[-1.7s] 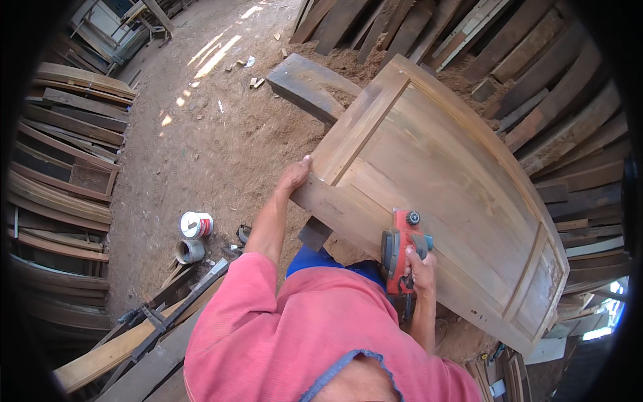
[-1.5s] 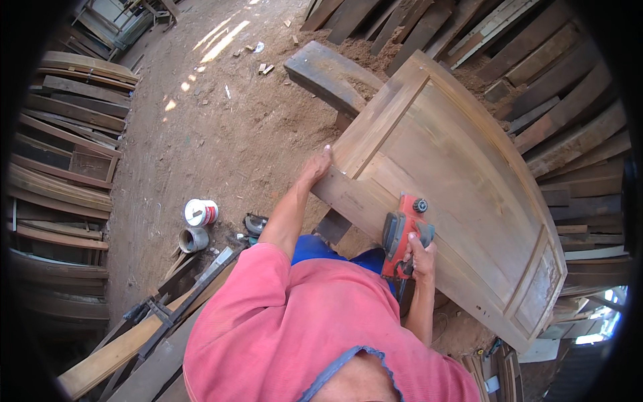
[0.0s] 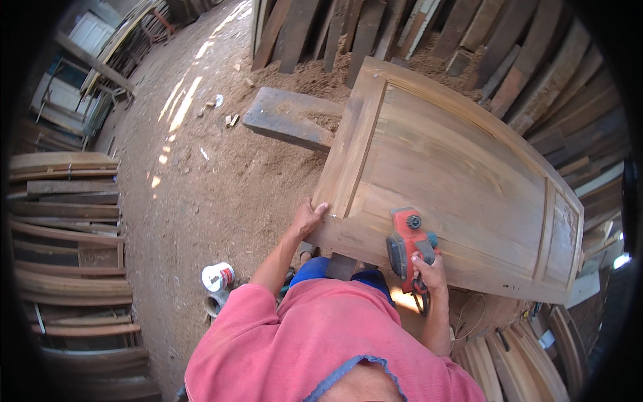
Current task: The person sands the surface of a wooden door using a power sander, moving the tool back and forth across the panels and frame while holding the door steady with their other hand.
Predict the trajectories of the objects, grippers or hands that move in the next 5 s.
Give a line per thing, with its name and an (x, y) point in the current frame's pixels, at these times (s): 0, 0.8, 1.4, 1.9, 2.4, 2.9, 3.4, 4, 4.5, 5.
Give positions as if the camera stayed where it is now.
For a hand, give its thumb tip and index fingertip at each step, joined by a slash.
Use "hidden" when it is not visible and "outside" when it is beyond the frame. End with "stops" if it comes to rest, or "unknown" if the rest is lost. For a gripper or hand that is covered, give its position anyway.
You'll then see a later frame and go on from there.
red electric planer: (411, 249) (393, 215) (393, 209) (397, 224) stops
paneled wooden door: (457, 186) (421, 201) stops
left hand: (325, 204)/(316, 203) (328, 209)/(320, 195) (329, 212)/(339, 172) (347, 208)/(367, 187) (349, 197)/(362, 183) (347, 204)/(367, 185) (353, 180)/(375, 163) (354, 177)/(372, 172) (309, 223)/(353, 212) (315, 227)/(347, 222)
right hand: (414, 257)/(415, 257) (394, 207)/(395, 213) (398, 205)/(419, 210) (358, 308)/(363, 316) (246, 271)/(246, 266) (251, 264)/(255, 266) (224, 245)/(225, 247) (219, 237)/(220, 240) (234, 238)/(234, 240) (296, 232)/(311, 239)

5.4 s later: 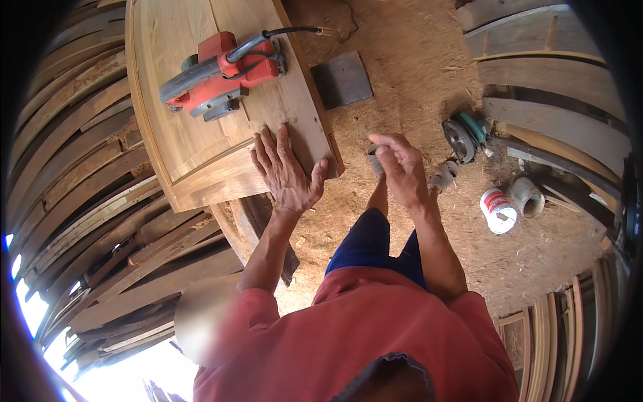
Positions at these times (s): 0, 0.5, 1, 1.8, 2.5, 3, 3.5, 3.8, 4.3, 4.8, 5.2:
red electric planer: (221, 77) (221, 77) (221, 77) (214, 88) (497, 140) (524, 157) (482, 137) (451, 151) (441, 86) (509, 153) (503, 168)
paneled wooden door: (216, 65) (216, 65) (216, 65) (216, 65) (195, 60) (221, 39) (226, 35) stops
left hand: (323, 160)/(279, 126) (339, 150)/(300, 108) (311, 139)/(293, 116) (316, 136)/(299, 117) (258, 163)/(270, 150) (309, 131)/(325, 124) (293, 119)/(263, 123) (292, 123)/(265, 125) (291, 122)/(262, 124) (390, 113)/(323, 76) (384, 107)/(344, 64)
right hand: (379, 150)/(372, 138) (396, 146)/(396, 133) (309, 62)/(305, 3) (215, 84)/(216, 62) (494, 153)/(495, 155) (537, 187)/(533, 174) (536, 133)/(503, 141) (515, 136)/(479, 154) (499, 71)/(457, 78) (520, 145)/(500, 147) (507, 164)/(493, 158)

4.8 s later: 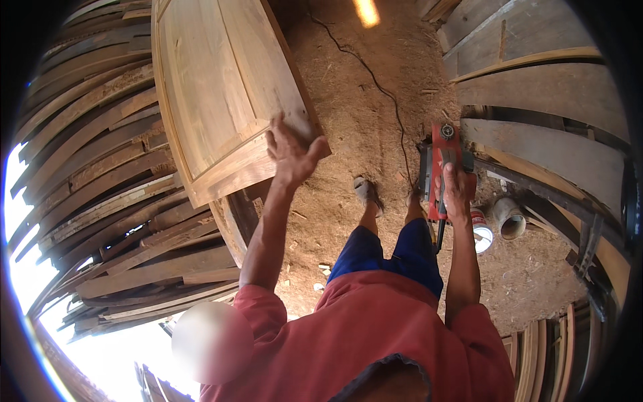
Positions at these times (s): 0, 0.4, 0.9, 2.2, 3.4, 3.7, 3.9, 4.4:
red electric planer: (444, 171) (438, 186) (397, 169) (400, 136) (445, 173) (467, 204) (464, 210) (423, 208)
left hand: (321, 142)/(277, 115) (320, 137)/(289, 107) (270, 119)/(250, 112) (265, 125)/(248, 117) (270, 119)/(248, 113) (325, 133)/(282, 111) (331, 142)/(293, 108) (287, 170)/(312, 162)
right hand: (449, 163)/(438, 165) (432, 180)/(429, 176) (436, 172)/(412, 178) (423, 138)/(404, 146) (461, 155)/(448, 158) (478, 189)/(468, 195) (479, 197)/(468, 203) (438, 189)/(436, 199)

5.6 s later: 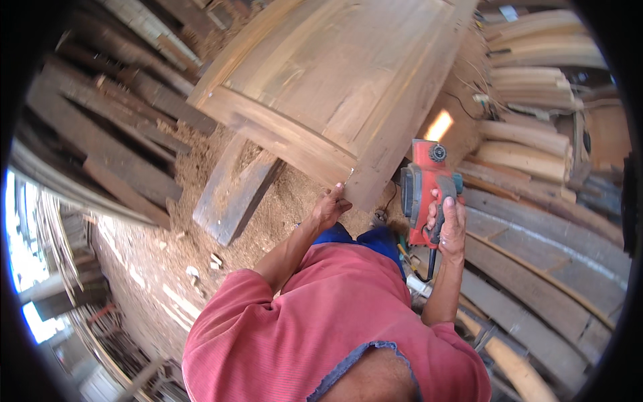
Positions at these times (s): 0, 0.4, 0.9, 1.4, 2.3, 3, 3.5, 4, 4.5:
red electric planer: (427, 193) (383, 203) (375, 209) (344, 195) (307, 168) (280, 156) (261, 145) (246, 132) (233, 126)
left hand: (335, 182)/(345, 188) (317, 224)/(323, 221) (333, 245)/(336, 244) (322, 235)/(319, 236) (384, 227)/(381, 212) (359, 221)/(352, 215) (341, 214)/(335, 210) (307, 202)/(300, 197) (239, 184)/(227, 184)
right hand: (450, 197)/(433, 195) (391, 203)/(388, 210) (381, 215)/(384, 218) (342, 191)/(352, 197) (294, 161)/(310, 169) (266, 145)/(285, 156) (243, 132)/(258, 139) (230, 119)/(249, 134) (217, 113)/(232, 120)

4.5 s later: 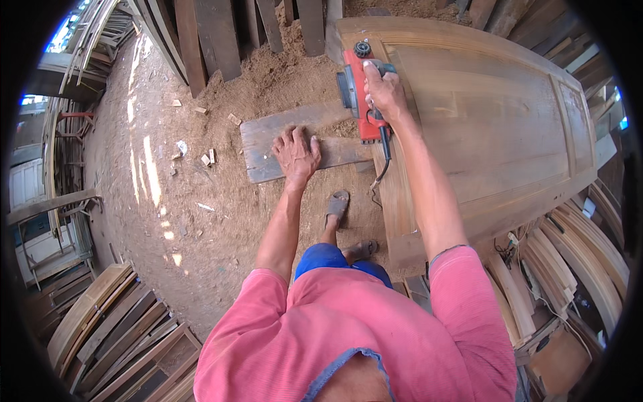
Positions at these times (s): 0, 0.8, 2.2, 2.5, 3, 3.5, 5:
red electric planer: (365, 91) (354, 63) (419, 190) (427, 252) (419, 270) (408, 238) (397, 151)
left hand: (312, 139)/(300, 127) (313, 142)/(301, 129) (310, 139)/(298, 128) (352, 194)/(358, 193) (358, 208)/(379, 216) (387, 252)/(392, 248) (365, 245)/(364, 238)
right hand: (364, 66)/(368, 85) (352, 35)/(354, 50) (435, 181)/(423, 189) (435, 255)/(427, 259) (420, 281)/(413, 279) (409, 238)/(403, 240) (391, 129)/(391, 148)

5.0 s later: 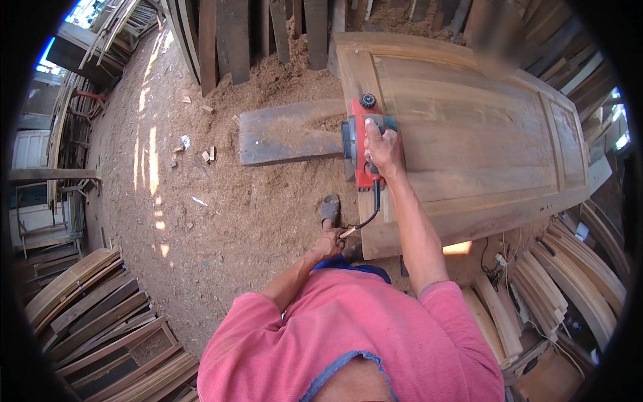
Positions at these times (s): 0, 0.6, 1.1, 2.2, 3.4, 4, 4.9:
red electric planer: (370, 142) (359, 111) (356, 93) (349, 67) (368, 142) (381, 252) (365, 216)
left hand: (342, 241)/(342, 236) (339, 232)/(338, 225) (339, 221)/(337, 216) (334, 215)/(331, 207) (327, 206)/(331, 207) (339, 208)/(362, 219) (366, 278)/(371, 272)
right hand: (364, 121)/(365, 139) (357, 90)/(358, 107) (354, 72)/(356, 88) (350, 44)/(351, 63) (379, 125)/(372, 139) (386, 261)/(381, 266) (369, 213)/(366, 223)

